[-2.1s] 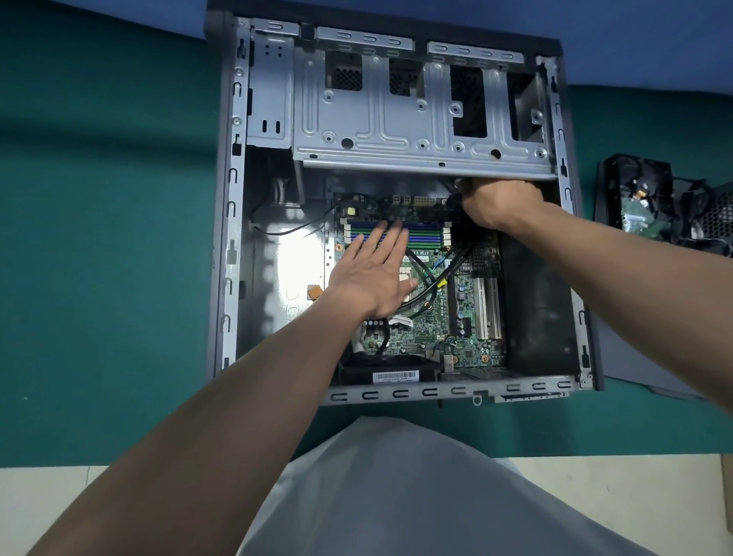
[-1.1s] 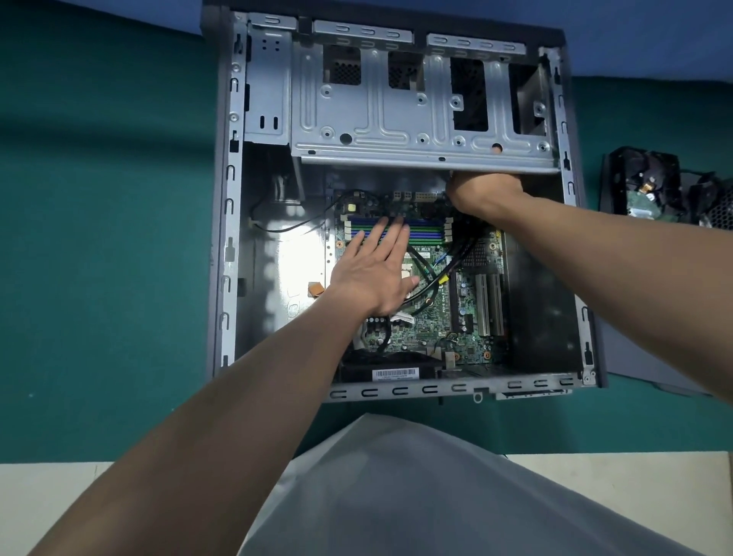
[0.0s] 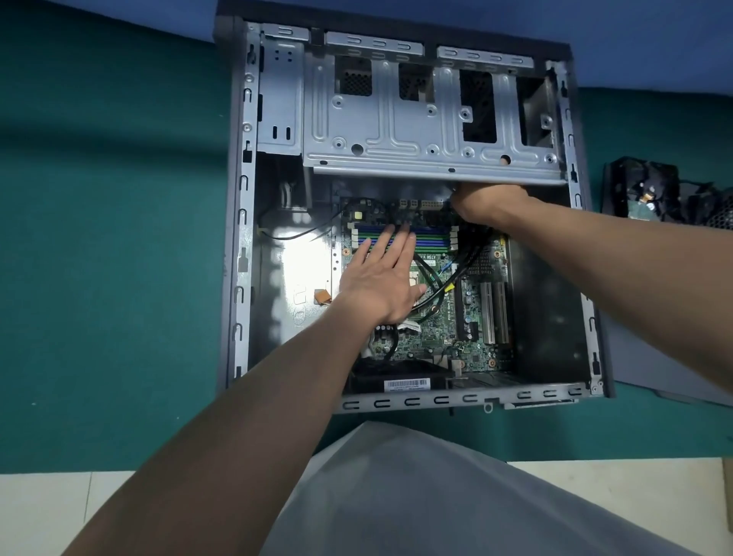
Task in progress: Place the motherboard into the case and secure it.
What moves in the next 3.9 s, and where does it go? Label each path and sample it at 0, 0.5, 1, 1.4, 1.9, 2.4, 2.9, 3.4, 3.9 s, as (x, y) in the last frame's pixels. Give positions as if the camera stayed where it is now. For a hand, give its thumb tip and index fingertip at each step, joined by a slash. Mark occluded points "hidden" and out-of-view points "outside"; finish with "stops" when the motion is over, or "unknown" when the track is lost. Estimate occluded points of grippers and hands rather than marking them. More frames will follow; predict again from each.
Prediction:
small silver screwdriver: hidden (493, 195) (632, 250) (611, 327) (565, 282) (599, 263) (699, 191) (480, 199) (424, 235)
tiny silver screw: hidden hidden hidden (590, 296) (602, 272) (618, 237) (643, 185) (436, 195) hidden
left hand: (425, 278)/(412, 228) (428, 275)/(412, 229) (586, 257)/(536, 280) (596, 252)/(568, 281) (593, 252)/(577, 284) (602, 252)/(565, 274) (645, 180)/(647, 184) (430, 202)/(435, 187) (349, 245)/(356, 240)
right hand: (453, 188)/(457, 176) (469, 220)/(465, 219) (645, 256)/(661, 272) (621, 298)/(610, 304) (567, 288)/(568, 285) (580, 274)/(578, 274) (627, 200)/(649, 193) (438, 206)/(432, 194) (410, 244)/(401, 253)

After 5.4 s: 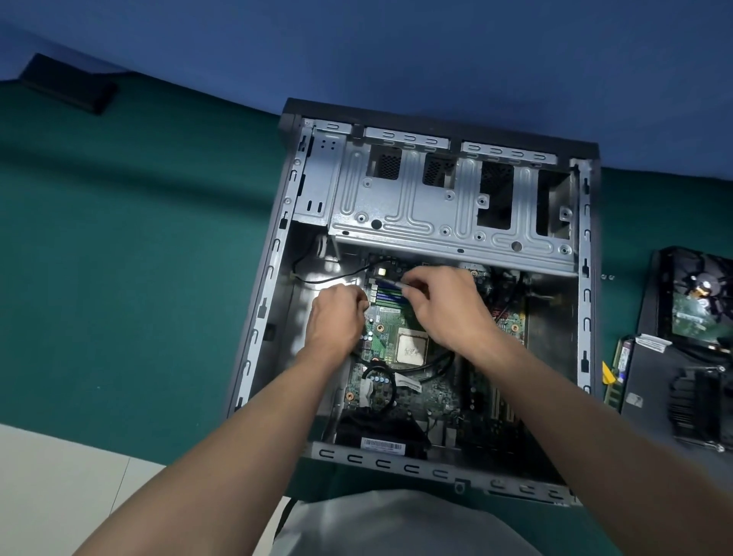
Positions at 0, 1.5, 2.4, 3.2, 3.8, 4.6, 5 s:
left hand: (362, 297)/(363, 298) (365, 298)/(358, 302) (359, 296)/(361, 294) (346, 299)/(353, 307) (343, 309)/(353, 313) (340, 304)/(341, 299) (340, 302)/(342, 300)
right hand: (404, 283)/(401, 273) (379, 287)/(360, 256) (368, 283)/(371, 281) (361, 286)/(367, 276) (364, 280)/(368, 285) (367, 287)/(366, 277) (368, 286)/(361, 276)

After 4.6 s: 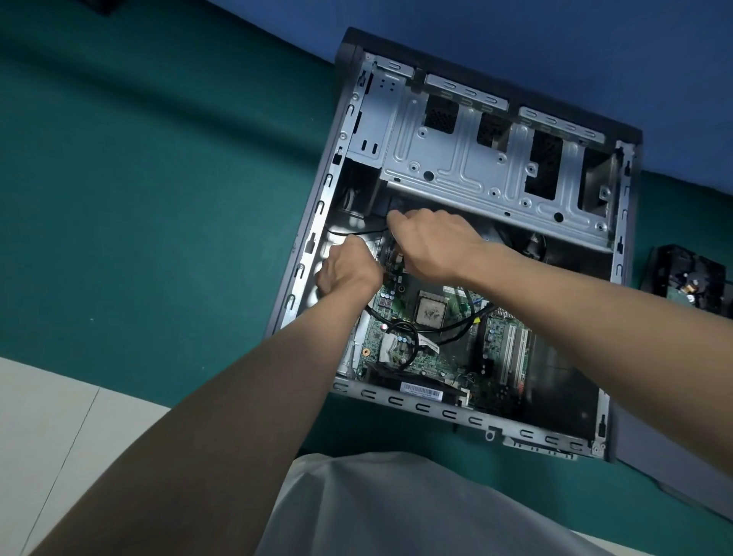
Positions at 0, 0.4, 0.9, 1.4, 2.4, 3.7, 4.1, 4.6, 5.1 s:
black cable bundle with orange connector: (449, 327) (449, 327) (449, 327) (449, 327) (449, 327) (449, 327) (449, 327) (449, 327) (491, 312)
left hand: (363, 261)/(363, 256) (363, 259)/(364, 257) (366, 259)/(364, 256) (374, 261)/(364, 256) (366, 262)/(362, 258) (349, 257)/(358, 260) (353, 259)/(360, 259) (377, 272)/(376, 273) (485, 330)/(469, 319)
right hand: (403, 242)/(405, 231) (404, 242)/(398, 230) (404, 233)/(402, 228) (392, 233)/(406, 230) (402, 239)/(396, 228) (384, 242)/(396, 248) (383, 243)/(394, 241) (432, 254)/(432, 272) (687, 347)/(658, 335)

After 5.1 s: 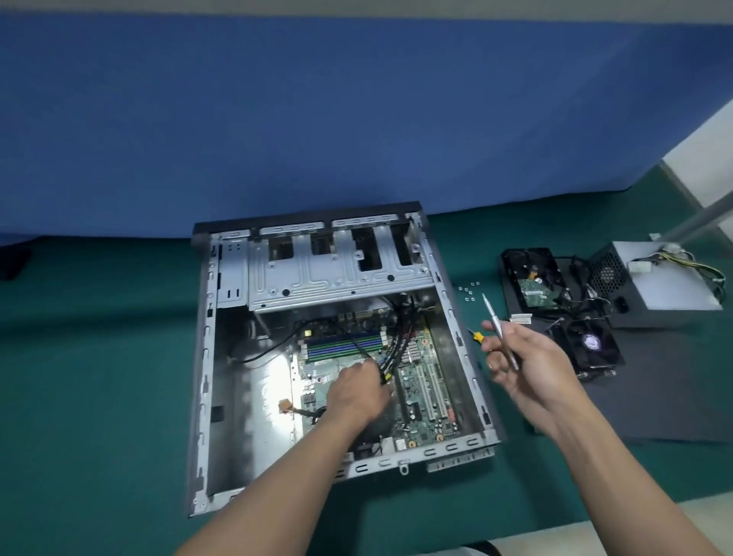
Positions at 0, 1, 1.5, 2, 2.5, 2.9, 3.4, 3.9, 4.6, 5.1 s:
small silver screwdriver: (497, 328) (475, 351) (476, 362) (480, 364) (505, 347) (525, 315) (451, 321) (442, 327) (423, 364) (421, 365)
black cable bundle with orange connector: (387, 365) (344, 337) (368, 362) (367, 360) (354, 326) (315, 344) (363, 314) stops
left hand: (391, 381)/(377, 378) (331, 351)/(314, 333) (408, 352)/(387, 349) (384, 350)/(391, 350) (353, 334)/(350, 338) (333, 356)/(336, 358) (411, 316)/(418, 319) (421, 333)/(423, 326) (400, 347)/(401, 347) (398, 343)/(397, 341)
right hand: (500, 327)/(481, 328) (468, 361)/(474, 362) (490, 367)/(487, 365) (491, 373)/(496, 376) (496, 354)/(497, 367) (503, 321)/(504, 328) (423, 321)/(426, 328) (419, 330)/(419, 333) (414, 376)/(409, 370) (412, 377)/(404, 371)

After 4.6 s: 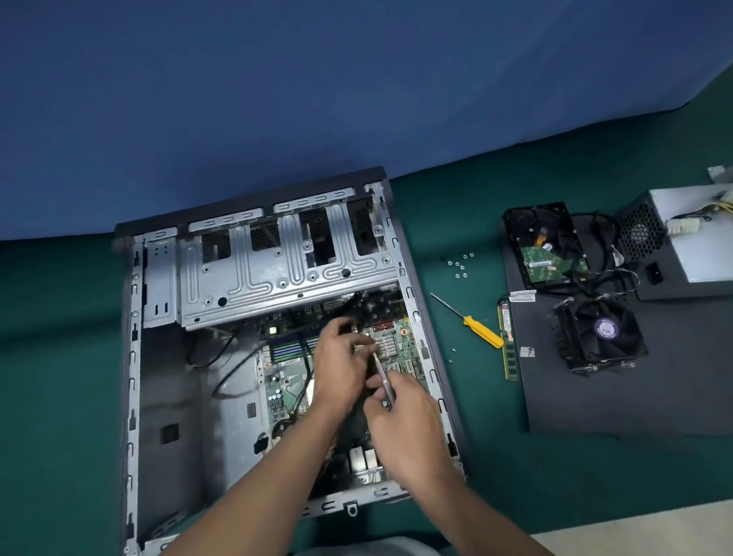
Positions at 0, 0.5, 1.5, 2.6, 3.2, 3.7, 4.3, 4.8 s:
small silver screwdriver: (384, 379) (384, 377) (389, 375) (388, 373) (379, 349) hidden hidden hidden
left hand: (371, 346)/(373, 344) (369, 340)/(370, 336) (361, 341)/(364, 332) (348, 367)/(359, 347) (350, 361)/(352, 342) (350, 363)/(353, 349) (360, 348)/(369, 325) (354, 352)/(365, 341)
right hand: (374, 393)/(366, 389) (373, 392)/(364, 386) (371, 391)/(364, 383) (373, 389)/(365, 383) (371, 368)/(391, 381) (370, 354)/(370, 322) (369, 344)/(357, 311) (371, 329)/(363, 310)

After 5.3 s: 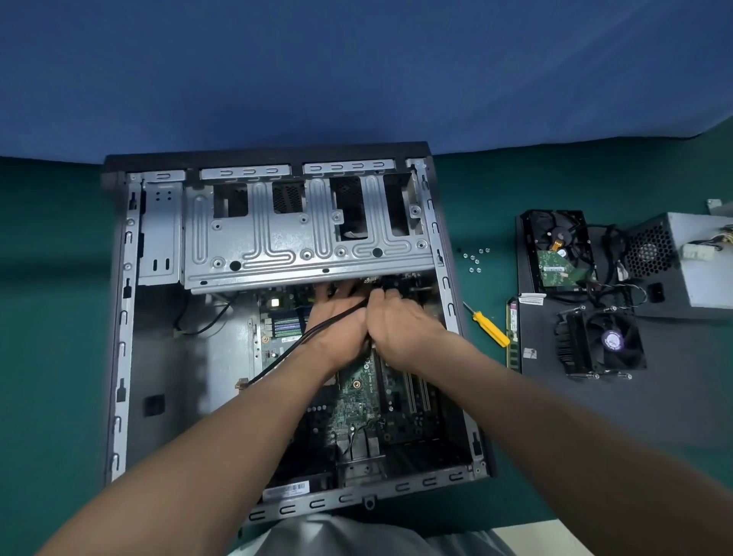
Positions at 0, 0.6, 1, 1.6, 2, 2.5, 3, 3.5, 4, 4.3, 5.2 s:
left hand: (364, 324)/(384, 300) (336, 351)/(339, 305) (340, 362)/(328, 312) (331, 358)/(328, 309) (329, 361)/(329, 310) (331, 361)/(329, 310) (329, 361)/(329, 310) (325, 359)/(328, 308) (324, 357)/(329, 310) (349, 365)/(340, 329) (460, 303)/(441, 336)
right hand: (384, 316)/(377, 302) (387, 314)/(384, 313) (377, 307)/(377, 304) (375, 301)/(385, 307) (375, 302)/(387, 304) (371, 310)/(378, 303) (382, 309)/(381, 309) (366, 309)/(377, 317) (366, 310)/(362, 310) (398, 327)/(401, 338) (473, 338)/(476, 338)

